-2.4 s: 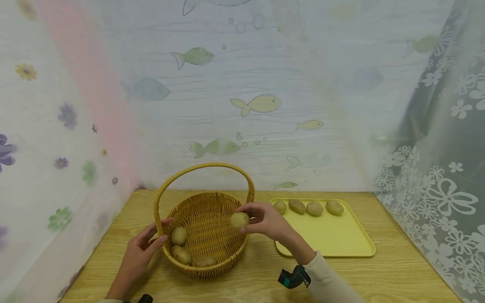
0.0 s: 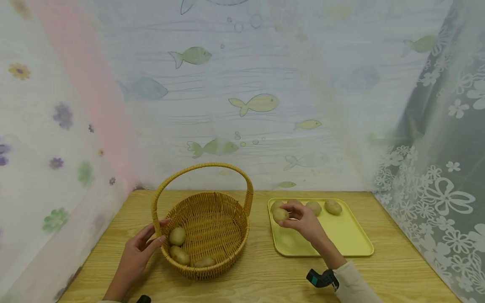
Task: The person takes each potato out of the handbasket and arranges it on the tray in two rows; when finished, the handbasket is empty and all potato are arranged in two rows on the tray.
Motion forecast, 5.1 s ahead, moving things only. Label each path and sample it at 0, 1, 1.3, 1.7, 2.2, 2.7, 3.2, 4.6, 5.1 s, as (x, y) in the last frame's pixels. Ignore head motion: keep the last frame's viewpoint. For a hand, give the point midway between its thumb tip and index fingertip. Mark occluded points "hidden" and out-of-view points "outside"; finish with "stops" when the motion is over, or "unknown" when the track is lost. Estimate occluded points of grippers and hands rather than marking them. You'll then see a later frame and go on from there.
right hand: (278, 214) (279, 222) (279, 221) (279, 222) (280, 221) (280, 209) (258, 210) (201, 211) (191, 212)

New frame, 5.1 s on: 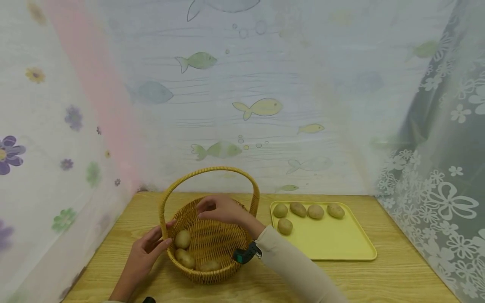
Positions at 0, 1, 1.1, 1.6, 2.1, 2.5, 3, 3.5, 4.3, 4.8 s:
oval potato: (183, 239) (183, 239) (183, 239) (187, 239) (189, 236) (189, 232) (193, 218) (198, 215) (207, 214) (214, 212)
right hand: (195, 214) (182, 232) (181, 235) (183, 240) (183, 238) (185, 234) (186, 220) (191, 217) (199, 218) (208, 214)

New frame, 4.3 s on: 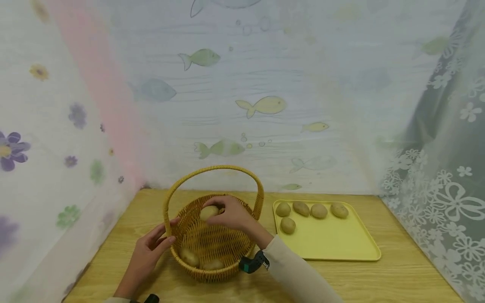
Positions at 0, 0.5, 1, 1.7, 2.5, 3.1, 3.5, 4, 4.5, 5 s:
oval potato: (209, 213) (217, 211) (225, 210) (242, 208) (263, 207) (276, 207) (282, 208) (289, 210) (298, 211) (302, 210)
wicker handbasket: (214, 237) (213, 236) (210, 233) (209, 229) stops
right hand: (202, 216) (210, 212) (218, 211) (236, 208) (257, 207) (269, 205) (275, 206) (284, 208) (291, 208) (296, 209)

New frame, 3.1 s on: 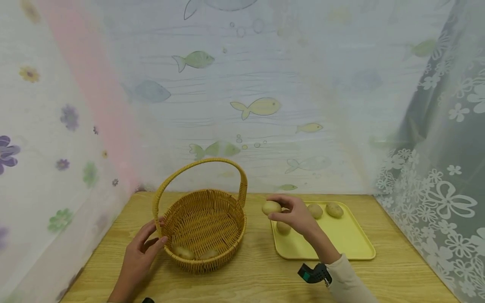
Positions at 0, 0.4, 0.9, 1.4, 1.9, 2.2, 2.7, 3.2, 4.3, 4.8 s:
oval potato: (271, 208) (277, 209) (284, 210) (293, 211) (298, 211) (299, 213) (300, 217) (300, 221) stops
right hand: (265, 206) (271, 207) (280, 208) (286, 209) (291, 209) (292, 212) (295, 214) (296, 219) (296, 222) (297, 217)

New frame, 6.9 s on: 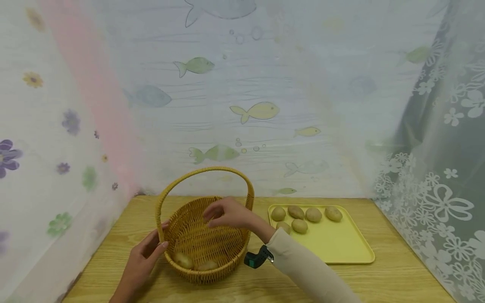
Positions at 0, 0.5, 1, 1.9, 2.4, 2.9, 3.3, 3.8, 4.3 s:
long potato: (183, 260) (183, 260) (183, 260) (183, 255) (184, 248) (185, 241) (193, 234) (201, 227) (209, 222)
right hand: (202, 222) (185, 235) (178, 246) (177, 255) (180, 250) (183, 242) (189, 235) (198, 230) (206, 223)

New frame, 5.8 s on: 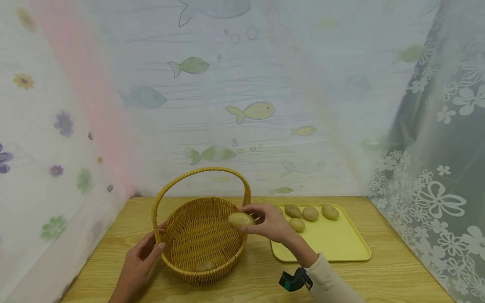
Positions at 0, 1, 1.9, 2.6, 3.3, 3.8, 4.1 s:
long potato: (241, 221) (269, 219) (291, 216) (305, 214) (310, 214) (313, 217) (315, 221)
right hand: (238, 220) (267, 217) (288, 214) (302, 213) (308, 212) (311, 217) (313, 220)

